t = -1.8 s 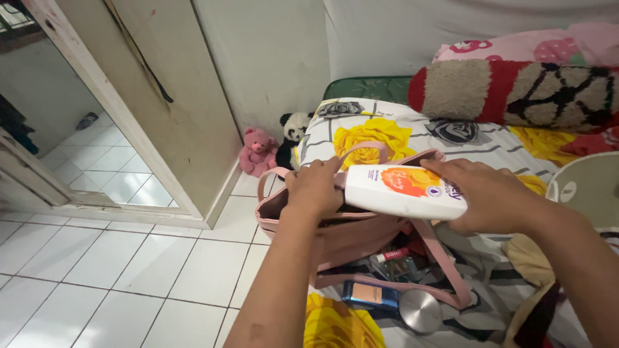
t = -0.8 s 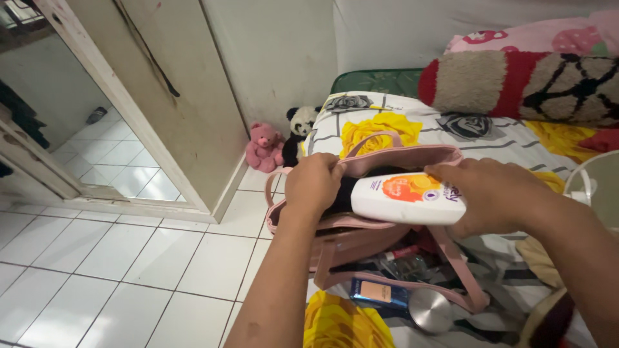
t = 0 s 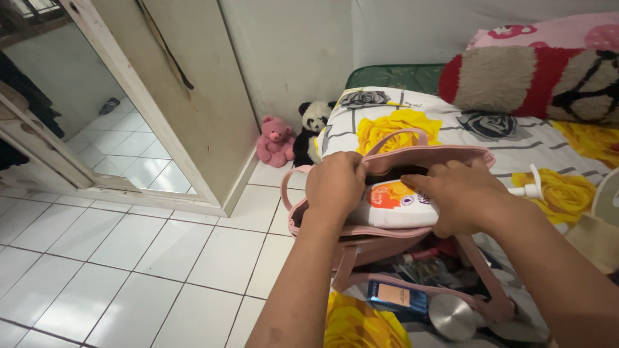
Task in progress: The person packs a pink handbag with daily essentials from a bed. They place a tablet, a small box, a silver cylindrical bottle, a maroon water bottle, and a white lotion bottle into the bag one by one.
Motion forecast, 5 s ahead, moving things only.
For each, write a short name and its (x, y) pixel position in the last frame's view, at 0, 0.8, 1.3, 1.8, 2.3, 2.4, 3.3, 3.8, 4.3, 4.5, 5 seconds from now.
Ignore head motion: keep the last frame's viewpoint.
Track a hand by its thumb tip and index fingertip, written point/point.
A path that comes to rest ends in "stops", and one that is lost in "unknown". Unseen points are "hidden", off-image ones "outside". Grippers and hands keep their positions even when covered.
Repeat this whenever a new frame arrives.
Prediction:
white lotion pump bottle: (411, 204) (393, 216) (378, 218) (384, 211) (383, 214) (383, 212) (378, 213) (378, 216) (376, 215) (388, 208) (388, 208)
pink handbag: (387, 208) (391, 207) (398, 215) (392, 207) (393, 209) (392, 208) (393, 208) (395, 210) (392, 209) (386, 209) (378, 210)
left hand: (365, 164)/(359, 167) (368, 164)/(360, 169) (372, 166)/(362, 168) (370, 165)/(361, 166) (370, 164)/(362, 165) (370, 165)/(361, 165) (367, 164)/(365, 159) (372, 171)/(374, 162) (365, 161)/(362, 160) stops
right hand: (445, 231)/(405, 182) (413, 240)/(378, 200) (400, 244)/(372, 206) (398, 219)/(375, 200) (382, 223)/(364, 213) (384, 223)/(371, 209) (386, 220)/(378, 211) (388, 222)/(386, 220) (382, 217)/(370, 206) (386, 206)/(381, 197) (414, 225)/(402, 224)

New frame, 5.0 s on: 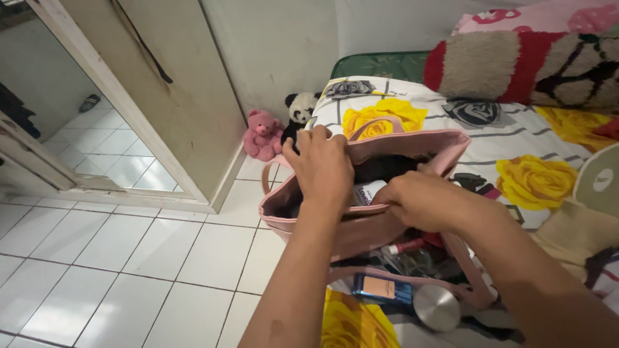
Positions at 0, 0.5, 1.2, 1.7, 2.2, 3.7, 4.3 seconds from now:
pink handbag: (361, 198) (359, 199) (354, 209) stops
left hand: (338, 152)/(340, 147) (356, 155)/(351, 137) (461, 169)/(456, 151) (520, 187)/(516, 168) (527, 211)/(527, 194) (458, 263)/(453, 242) (448, 260)/(443, 258)
right hand: (396, 211)/(384, 211) (410, 205)/(383, 179) (475, 179)/(457, 160) (509, 187)/(498, 168) (515, 210)/(509, 189) (457, 255)/(443, 226) (450, 259)/(435, 237)

